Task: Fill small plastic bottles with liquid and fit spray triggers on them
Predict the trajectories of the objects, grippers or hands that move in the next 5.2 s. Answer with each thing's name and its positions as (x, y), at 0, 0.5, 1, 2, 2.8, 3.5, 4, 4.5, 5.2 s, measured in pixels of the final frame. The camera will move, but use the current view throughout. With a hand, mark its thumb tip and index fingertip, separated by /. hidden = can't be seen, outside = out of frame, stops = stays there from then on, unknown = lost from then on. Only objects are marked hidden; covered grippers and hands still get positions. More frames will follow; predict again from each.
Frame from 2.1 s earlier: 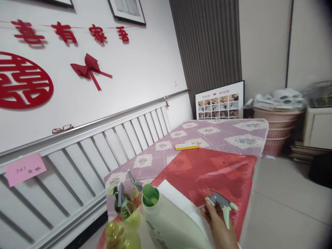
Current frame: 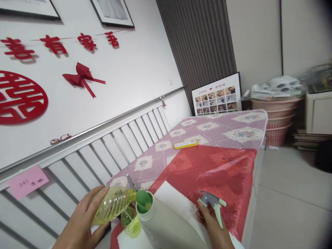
yellow ribbed plastic bottle: (113, 205) (111, 204) (111, 202) (111, 201) (111, 200) (112, 199) stops
left hand: (105, 211)/(108, 188) (103, 210)/(108, 187) (101, 209)/(108, 186) (99, 207)/(109, 184) (99, 207)/(108, 184) (97, 205)/(108, 183) (95, 206)/(108, 182) stops

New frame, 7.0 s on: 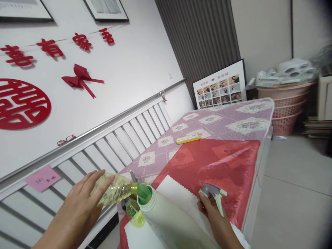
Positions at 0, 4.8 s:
grey and pale green spray trigger: (214, 192) outside
right hand: (199, 191)/(201, 194) outside

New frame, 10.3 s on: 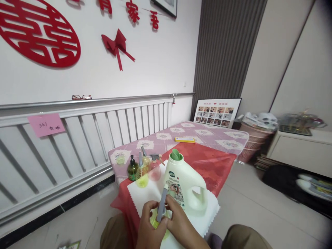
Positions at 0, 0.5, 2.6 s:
left hand: (161, 218)/(157, 204) (162, 209)/(161, 202) (163, 213)/(161, 201)

